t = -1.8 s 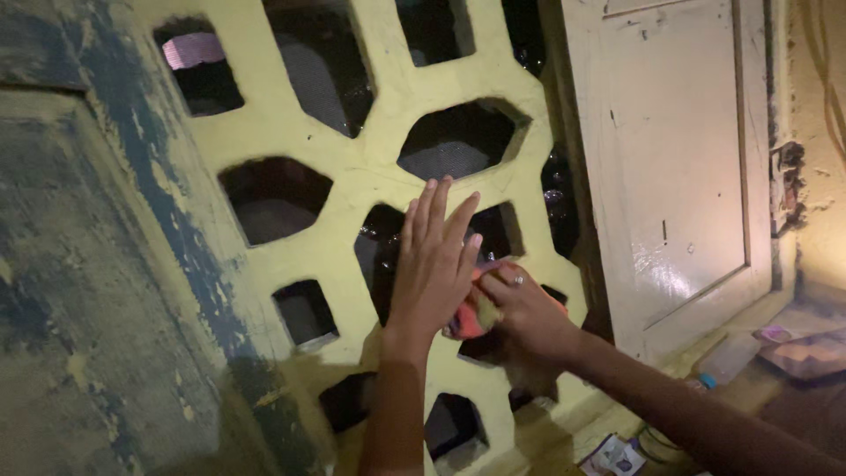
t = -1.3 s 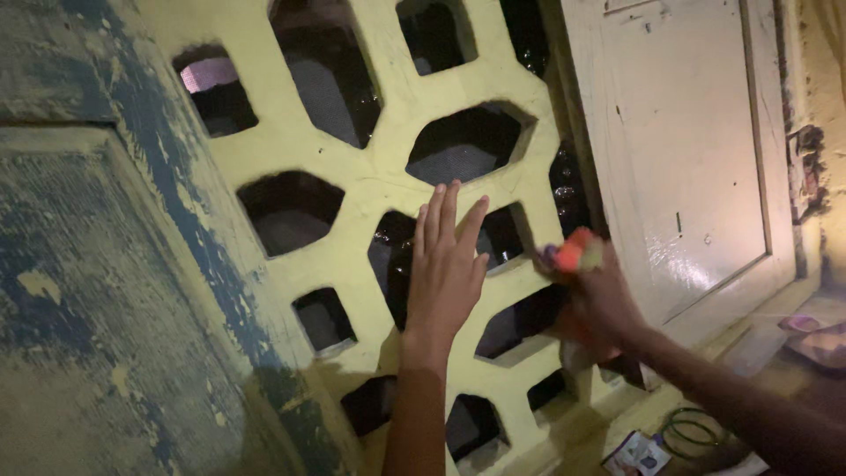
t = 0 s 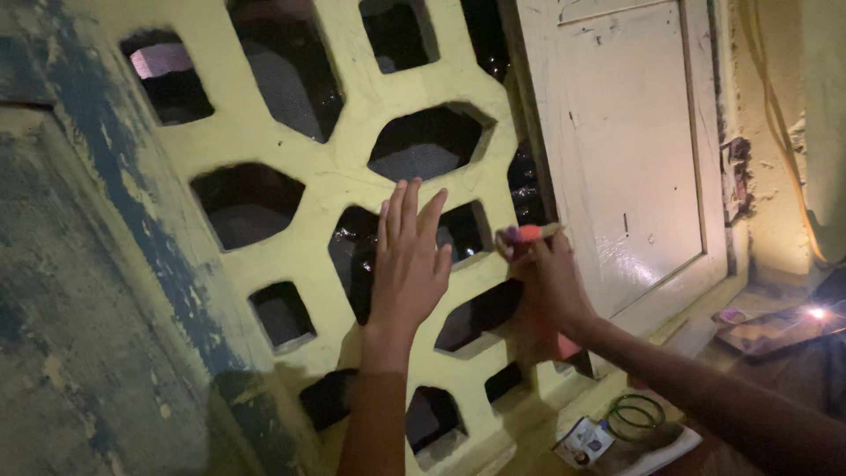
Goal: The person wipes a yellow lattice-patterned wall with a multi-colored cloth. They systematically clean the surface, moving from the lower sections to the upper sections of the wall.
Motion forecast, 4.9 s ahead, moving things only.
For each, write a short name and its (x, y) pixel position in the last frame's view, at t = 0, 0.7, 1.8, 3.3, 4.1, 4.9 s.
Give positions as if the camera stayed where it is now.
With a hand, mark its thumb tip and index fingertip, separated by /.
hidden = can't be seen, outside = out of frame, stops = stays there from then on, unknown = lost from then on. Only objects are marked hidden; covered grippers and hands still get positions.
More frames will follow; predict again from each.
multi-colored cloth: (535, 264) (532, 268) (536, 331) (537, 346) (530, 351) (535, 387)
left hand: (446, 246)/(437, 192) (456, 265)/(448, 197) (468, 292)/(480, 254) (475, 283)/(478, 252) (503, 388)/(492, 331) (501, 358)/(482, 324)
right hand: (522, 274)/(519, 243) (533, 278)/(530, 247) (562, 364)/(534, 333) (495, 387)/(476, 364) (539, 368)/(534, 332) (536, 381)/(545, 335)

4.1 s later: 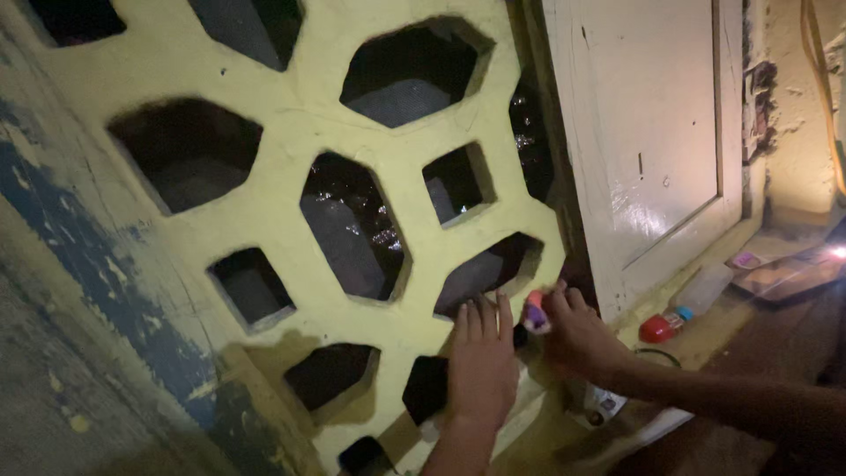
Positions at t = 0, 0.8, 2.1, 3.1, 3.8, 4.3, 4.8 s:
multi-colored cloth: (537, 315) (542, 352) (521, 337) (424, 21) outside outside outside
left hand: (509, 356)/(495, 295) (506, 324)/(483, 288) (507, 317)/(486, 303) (328, 56)/(262, 14) outside outside outside/(307, 7)
right hand: (547, 332)/(542, 294) (543, 345)/(552, 296) (535, 339)/(525, 321) outside outside outside outside

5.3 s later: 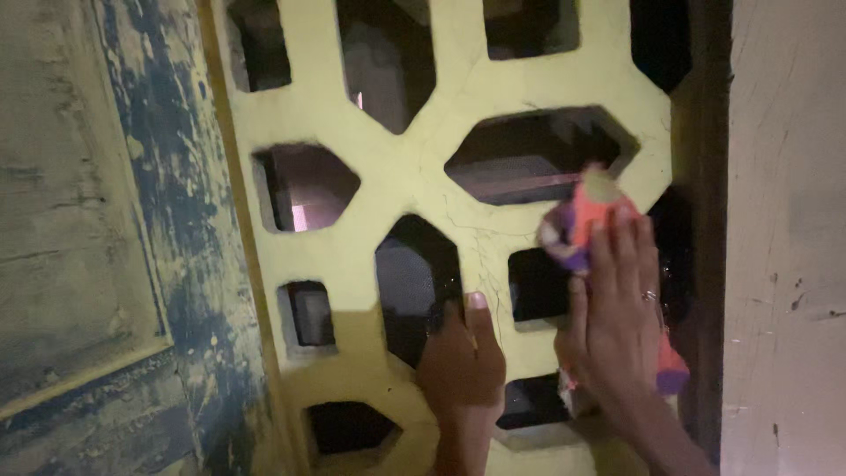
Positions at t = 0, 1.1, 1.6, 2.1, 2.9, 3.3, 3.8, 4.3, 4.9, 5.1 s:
multi-colored cloth: (605, 264) (584, 252) (553, 278) (499, 269) (392, 177) (390, 161) (395, 159) (410, 162) (445, 74) (445, 38)
left hand: (476, 295)/(476, 319) (464, 305)/(474, 323) (481, 312)/(460, 313) (459, 231)/(456, 190) (461, 114)/(416, 56) (443, 105)/(417, 37) (455, 119)/(449, 37) (456, 137)/(450, 60) outside (487, 9)/outside
right hand: (581, 275)/(599, 216) (522, 258)/(508, 202) (511, 282)/(489, 234) (482, 249)/(477, 228) (476, 83)/(496, 34) (480, 46)/(500, 58) (496, 57)/(501, 44) (494, 56)/(508, 65) (510, 58)/(515, 67) (510, 71)/(521, 69)

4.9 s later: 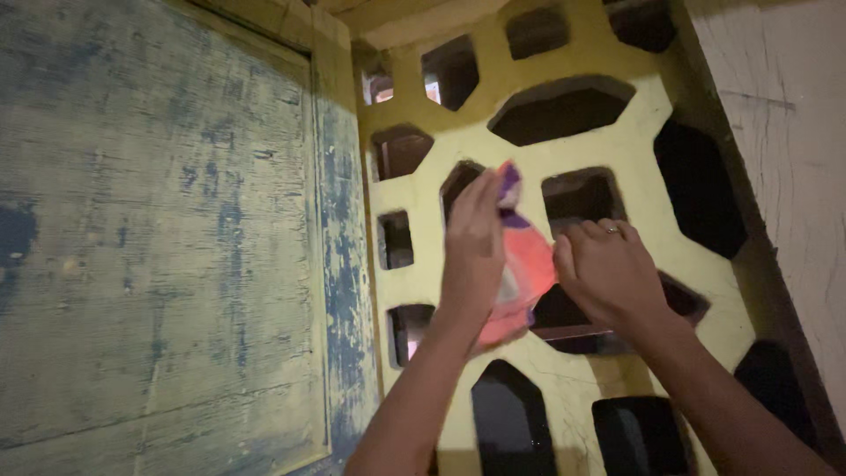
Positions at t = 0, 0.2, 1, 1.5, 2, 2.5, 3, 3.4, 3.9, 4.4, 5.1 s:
multi-colored cloth: (513, 264) (514, 239) (530, 252) (473, 211) (466, 210) (465, 215) (475, 217) (460, 221) (458, 231) (451, 243) (441, 267)
left hand: (493, 218)/(497, 174) (542, 219)/(550, 165) (549, 247)/(555, 199) (471, 186)/(447, 138) (460, 195)/(429, 155) (458, 183)/(456, 142) (470, 182)/(463, 140) (429, 180)/(430, 146) (450, 210)/(431, 170) (425, 208)/(385, 196) (455, 283)/(396, 224)
right hand: (561, 248)/(570, 249) (563, 255)/(575, 250) (577, 255)/(578, 245) (559, 255)/(573, 258) (516, 202)/(530, 161) (495, 197)/(515, 140) (496, 198)/(516, 148) (498, 200)/(513, 152) (497, 199)/(510, 148) (499, 199)/(513, 148) (493, 212)/(507, 161)

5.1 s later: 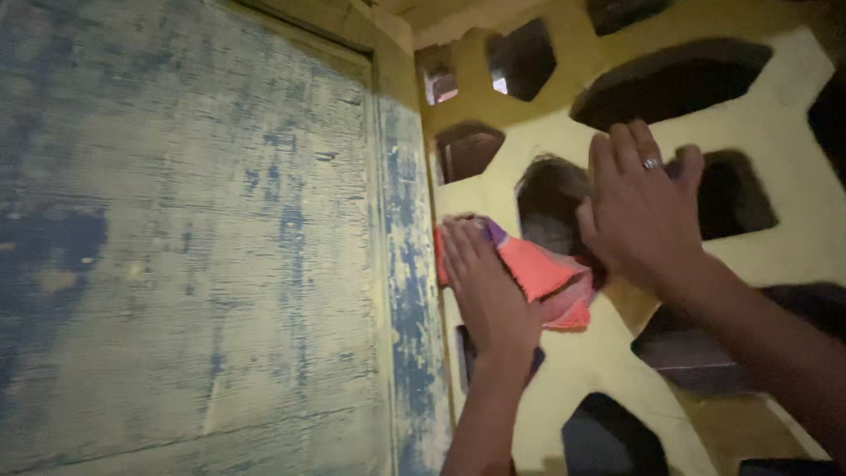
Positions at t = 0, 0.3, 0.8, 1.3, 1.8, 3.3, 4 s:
multi-colored cloth: (518, 271) (481, 273) (463, 203) (452, 268) (462, 355) (522, 320) (519, 335)
left hand: (535, 290)/(464, 223) (497, 294)/(479, 246) (443, 198)/(435, 148) (429, 206)/(423, 164) (430, 210)/(431, 184) (449, 236)/(438, 223) (455, 246)/(443, 228)
right hand: (583, 202)/(601, 139) (501, 296)/(490, 251) (465, 215)/(465, 193) (439, 281)/(425, 239) (438, 318)/(445, 292) (450, 310)/(464, 278) (469, 377)/(454, 322)

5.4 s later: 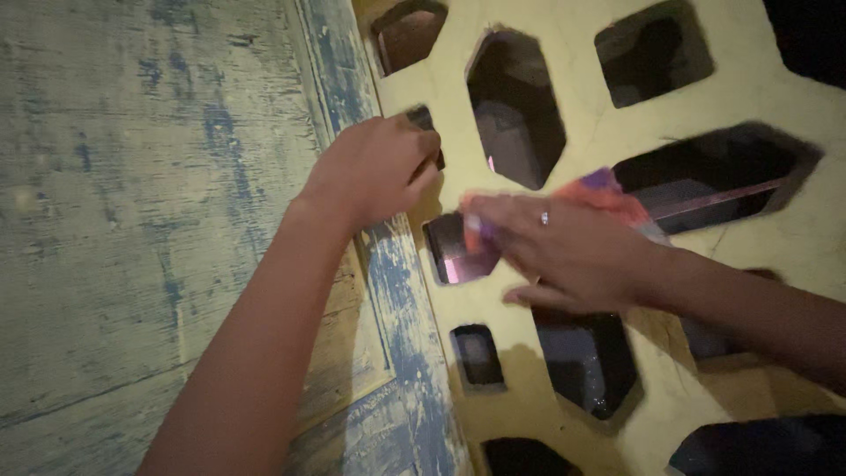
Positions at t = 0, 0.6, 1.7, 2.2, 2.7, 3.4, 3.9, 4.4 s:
multi-colored cloth: (568, 214) (586, 224) (534, 357) (555, 436) (543, 326) (543, 358) (510, 293) (534, 265)
left hand: (430, 166)/(419, 162) (431, 174)/(419, 176) (444, 190)/(424, 190) (452, 182)/(433, 188) (452, 181)/(437, 183) (422, 227)/(409, 200) (412, 240)/(407, 216) (416, 239)/(411, 218)
right hand: (504, 296)/(482, 221) (535, 300)/(499, 240) (527, 421)/(494, 375) (472, 415)/(454, 390) (501, 359)/(482, 329) (485, 391)/(476, 365) (483, 288)/(501, 259) (481, 329)/(482, 258)

